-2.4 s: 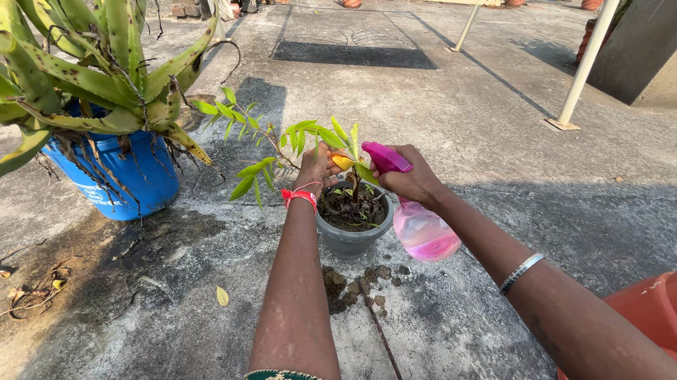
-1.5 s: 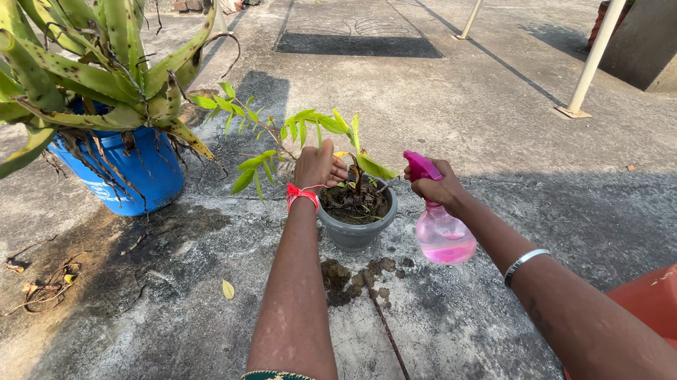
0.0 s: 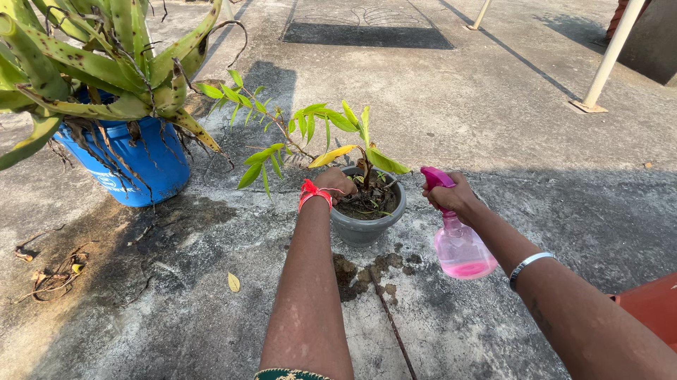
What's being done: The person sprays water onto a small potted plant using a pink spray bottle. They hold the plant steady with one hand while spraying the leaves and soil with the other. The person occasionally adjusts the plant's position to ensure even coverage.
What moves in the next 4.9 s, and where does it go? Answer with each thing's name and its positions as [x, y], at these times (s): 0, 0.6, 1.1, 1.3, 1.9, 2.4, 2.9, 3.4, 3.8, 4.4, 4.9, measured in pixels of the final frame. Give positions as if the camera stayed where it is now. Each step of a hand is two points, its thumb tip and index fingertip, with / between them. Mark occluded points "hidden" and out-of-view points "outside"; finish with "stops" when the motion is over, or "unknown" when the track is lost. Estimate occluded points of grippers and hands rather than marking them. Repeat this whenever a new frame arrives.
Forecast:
pink spray bottle: [458, 232] [464, 233] [454, 226] [449, 228] [444, 226] [437, 220] [445, 220] [450, 222] [457, 228] [451, 232] [441, 226]
left hand: [354, 192]/[344, 196] [347, 195]/[334, 198] [343, 192]/[339, 197] [343, 197]/[339, 200] [348, 198]/[342, 199] [327, 196]/[326, 198] [326, 185]/[332, 173] [326, 184]/[330, 173] [333, 181]/[336, 183] [352, 192]/[350, 194] [350, 184]/[345, 185]
right hand: [430, 195]/[430, 185] [436, 201]/[431, 184] [427, 199]/[418, 185] [421, 199]/[420, 184] [420, 197]/[411, 187] [411, 189]/[406, 184] [419, 189]/[414, 182] [422, 199]/[410, 192] [426, 199]/[421, 185] [420, 199]/[417, 188] [413, 198]/[403, 188]

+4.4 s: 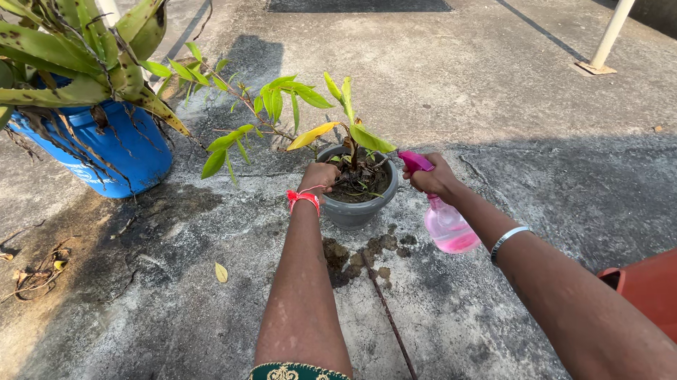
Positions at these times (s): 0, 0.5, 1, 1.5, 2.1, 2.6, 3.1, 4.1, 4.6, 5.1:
pink spray bottle: [444, 211] [434, 206] [455, 176] [463, 172] [461, 142] [465, 147] [464, 151] [469, 157] [456, 167] [454, 175]
left hand: [338, 172]/[337, 175] [337, 165]/[332, 166] [325, 132]/[325, 131] [288, 72]/[238, 70] [232, 69]/[167, 83] [206, 86]/[218, 94] [214, 34]/outside [324, 72]/[328, 79] [325, 76]/[339, 93] [298, 87]/[297, 101]
right hand: [411, 178]/[408, 165] [403, 177]/[392, 166] [428, 142]/[401, 121] [434, 128]/[404, 99] [432, 103]/[409, 75] [433, 103]/[414, 83] [439, 112]/[422, 88] [441, 115]/[421, 100] [424, 138]/[416, 113] [421, 144]/[406, 126]

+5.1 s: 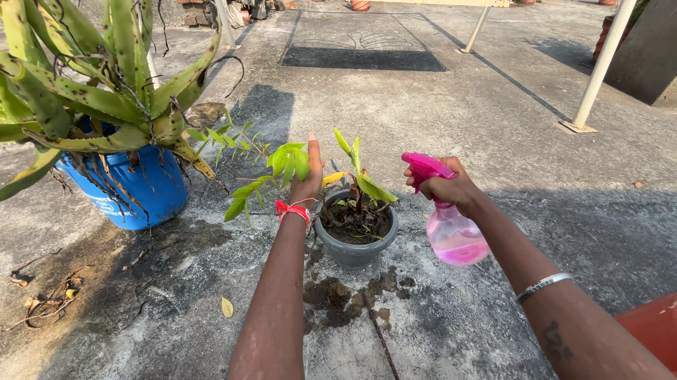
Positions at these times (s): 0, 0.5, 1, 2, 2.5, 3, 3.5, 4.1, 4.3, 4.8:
pink spray bottle: [452, 221] [446, 221] [442, 221] [468, 234] [471, 241] [467, 252] [459, 255] [470, 252] stops
left hand: [312, 138]/[309, 148] [337, 182]/[330, 192] [333, 195]/[324, 195] [315, 209]/[311, 210] [325, 211]/[319, 214] [326, 213]/[320, 215] [330, 211]/[322, 214] [327, 211]/[320, 213] [322, 216]/[310, 220] [290, 216]/[266, 200]
right hand: [421, 192]/[407, 175] [414, 181]/[406, 175] [412, 187]/[401, 174] [434, 206]/[419, 192] [440, 211]/[422, 195] [446, 222]/[427, 194] [437, 225]/[422, 192] [442, 217]/[432, 205] [446, 224]/[433, 206] [442, 215]/[435, 203]

